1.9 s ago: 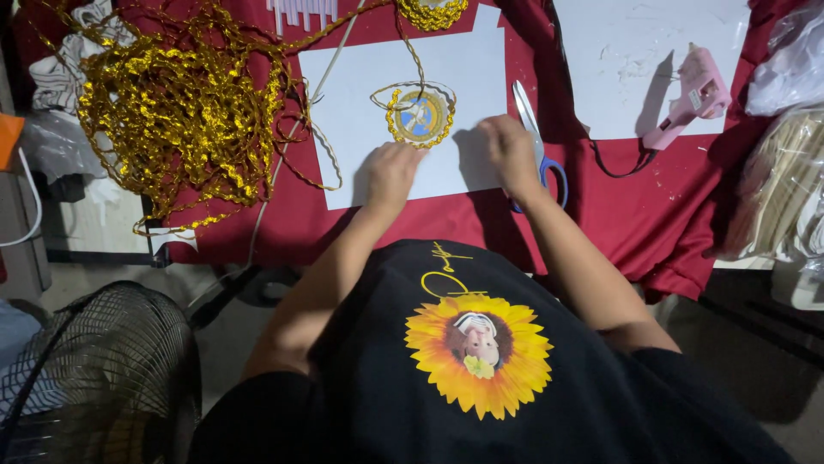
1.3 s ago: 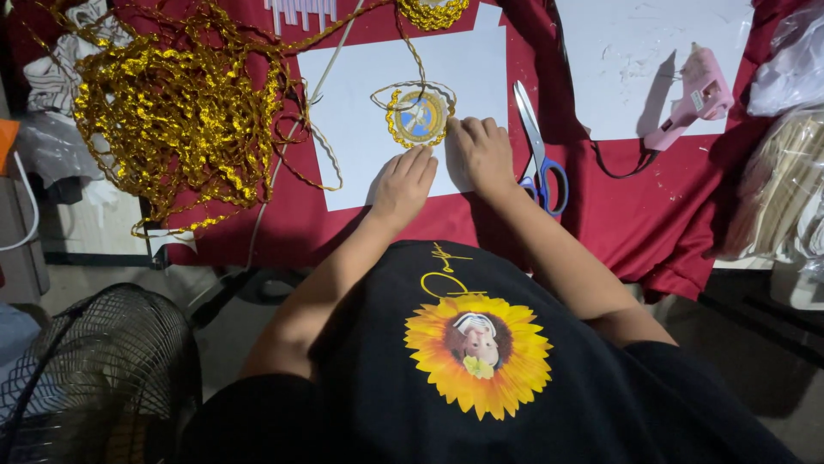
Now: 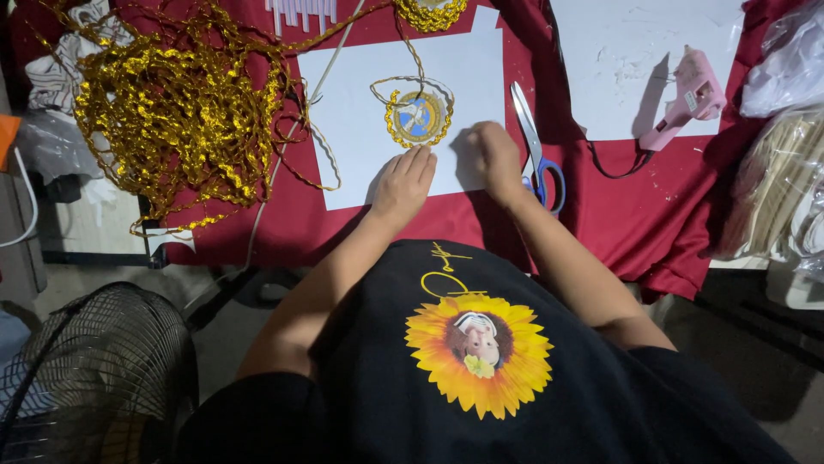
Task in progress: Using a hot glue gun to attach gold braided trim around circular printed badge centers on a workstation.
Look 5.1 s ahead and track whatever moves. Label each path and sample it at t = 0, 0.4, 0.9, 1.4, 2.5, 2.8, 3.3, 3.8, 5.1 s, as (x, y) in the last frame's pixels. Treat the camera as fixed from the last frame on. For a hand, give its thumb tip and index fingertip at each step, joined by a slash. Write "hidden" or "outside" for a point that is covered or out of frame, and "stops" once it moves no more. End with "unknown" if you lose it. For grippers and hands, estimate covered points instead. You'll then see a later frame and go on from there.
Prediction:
left hand: (426, 173)/(430, 155) (422, 167)/(426, 151) (422, 156)/(422, 143) (416, 141)/(415, 138) (419, 151)/(421, 146) (418, 159)/(428, 148) (412, 146)/(422, 139) (426, 130)/(425, 124) (421, 146)/(425, 141)
right hand: (478, 133)/(480, 135) (453, 156)/(450, 146) (452, 157)/(439, 137) (449, 143)/(447, 136) (488, 139)/(494, 139) (451, 177)/(446, 163) (445, 176)/(443, 167) (448, 184)/(442, 172) (457, 157)/(460, 155)

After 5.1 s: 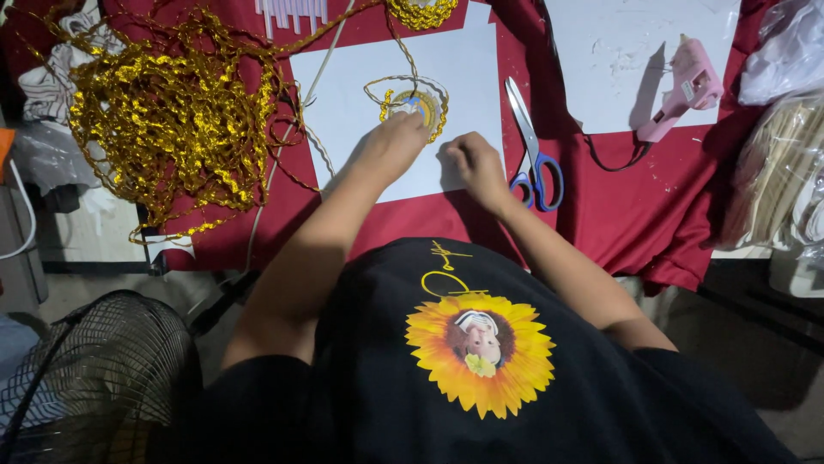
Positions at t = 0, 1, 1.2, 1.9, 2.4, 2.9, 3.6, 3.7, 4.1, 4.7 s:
left hand: (416, 141)/(420, 136) (409, 135)/(409, 126) (408, 129)/(402, 127) (410, 141)/(426, 139) (454, 165)/(463, 145) (470, 176)/(465, 137) (470, 178)/(467, 138) (467, 180)/(467, 142) (432, 151)/(426, 132) (411, 152)/(414, 135)
right hand: (453, 151)/(456, 149) (443, 167)/(437, 153) (441, 165)/(436, 152) (431, 149)/(433, 137) (469, 142)/(471, 146) (469, 145)/(471, 140) (472, 145)/(471, 147) (474, 143)/(474, 147) (510, 108)/(513, 115) (439, 90)/(447, 87)

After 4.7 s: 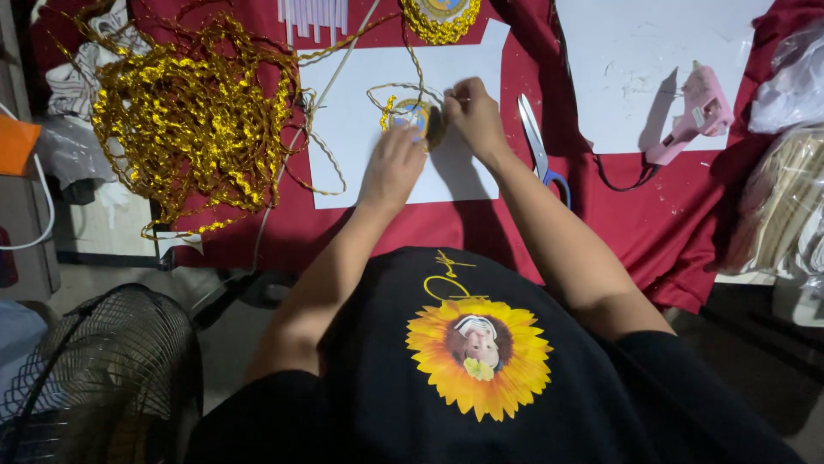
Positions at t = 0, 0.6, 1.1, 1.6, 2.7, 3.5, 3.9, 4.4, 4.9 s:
round blue and gold printed badge: (412, 121) (416, 124) (426, 123) (432, 123) (421, 100) (412, 106) (367, 106) (365, 108) (454, 132)
gold braided trim: (416, 63) (421, 61) (426, 63) (432, 63) (434, 58) (429, 58) (420, 59) (413, 55) (419, 73)
left hand: (421, 158)/(424, 142) (420, 159)/(392, 121) (420, 150)/(404, 130) (427, 147)/(418, 138) (420, 128)/(416, 133) (391, 125)/(388, 150) (365, 127)/(374, 150) (367, 130)/(374, 148) (433, 159)/(425, 171)
right hand: (450, 97)/(458, 94) (439, 114)/(443, 113) (450, 113)/(454, 110) (459, 112)/(461, 107) (433, 155)/(441, 132) (461, 137)/(459, 128) (454, 138)/(462, 96) (438, 135)/(442, 95) (459, 146)/(463, 99)

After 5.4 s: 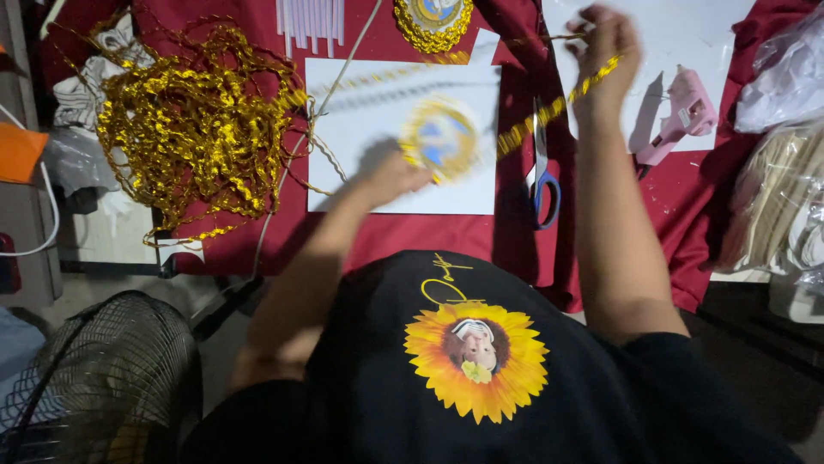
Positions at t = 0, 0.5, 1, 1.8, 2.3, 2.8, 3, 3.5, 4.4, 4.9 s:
round blue and gold printed badge: (440, 139) (427, 146) (436, 136) (429, 108) (436, 101) (447, 95) (466, 84) stops
gold braided trim: (573, 93) (435, 96) (402, 96) (401, 72) stops
pink hot glue gun: (686, 111) (686, 111) (686, 111) (686, 111) (691, 80) (726, 78) (731, 94) (723, 104) (715, 106) (717, 80)
left hand: (430, 174)/(417, 179) (415, 163)/(401, 186) (442, 183)/(444, 158) (430, 125)/(421, 132) (425, 122)/(416, 127) (443, 132)/(422, 140) (486, 126)/(470, 127) (637, 77)/(644, 65) (535, 82)/(538, 73) (628, 358)/(668, 337)
right hand: (606, 13)/(594, 12) (485, 79)/(470, 64) (419, 46)/(408, 30) (584, 148)/(588, 122) (658, 96)/(674, 90) (703, 94)/(687, 84) (702, 121)/(683, 103) (681, 137)/(658, 108) (677, 139)/(648, 121) (696, 113)/(679, 97)

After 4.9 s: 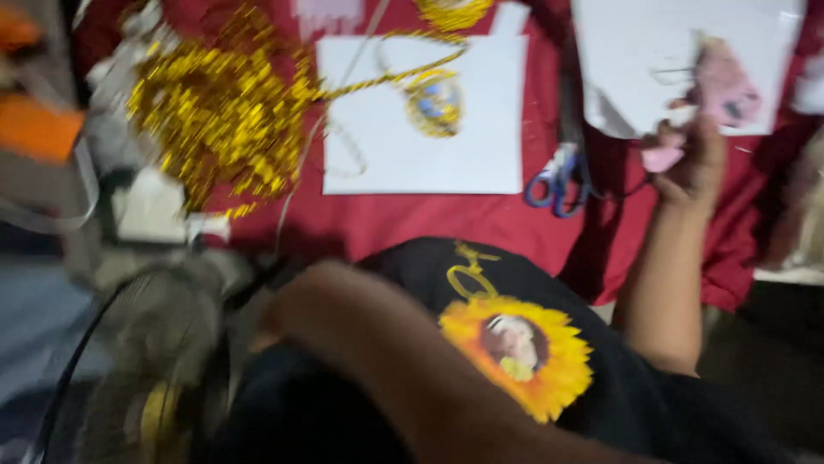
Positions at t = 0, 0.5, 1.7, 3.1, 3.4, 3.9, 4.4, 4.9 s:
round blue and gold printed badge: (436, 102) (436, 102) (403, 135) stops
pink hot glue gun: (721, 90) (723, 83) (474, 156) (463, 147) (464, 145) (467, 144) (472, 139) (476, 135)
left hand: (552, 419)/(600, 397) (521, 374)/(547, 366) (424, 158)/(413, 156) (424, 153)/(416, 147) stops
right hand: (712, 120)/(694, 102) (720, 119)/(702, 100) (487, 168)/(488, 158) (472, 153)/(477, 155) (473, 152)/(478, 158) (475, 150)/(476, 156) (480, 145)/(482, 155) (484, 140)/(487, 149)

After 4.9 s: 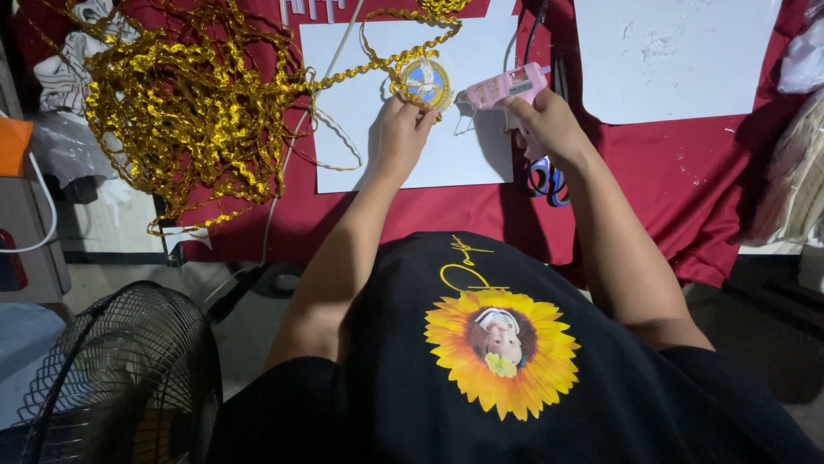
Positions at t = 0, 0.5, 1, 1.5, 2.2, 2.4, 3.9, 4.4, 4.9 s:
gold braided trim: (399, 57) (399, 57) (399, 57) (399, 57) (399, 57) (399, 57) (441, 84) (441, 93) (441, 92)
pink hot glue gun: (510, 89) (513, 84) (512, 80) (606, 55) (709, 77) stops
left hand: (435, 112)/(428, 108) (436, 114)/(429, 109) (436, 115)/(428, 111) (436, 114)/(429, 113) (435, 115)/(422, 118) (437, 113)/(423, 116) (433, 139)/(436, 125) (431, 146)/(440, 127) (436, 144)/(448, 120)
right hand: (510, 97)/(509, 108) (513, 91)/(512, 104) (512, 88)/(512, 99) (605, 72)/(603, 69) (717, 108)/(764, 106) (598, 106)/(581, 88) (468, 112)/(471, 98) (469, 106)/(469, 101) (473, 95)/(472, 92)

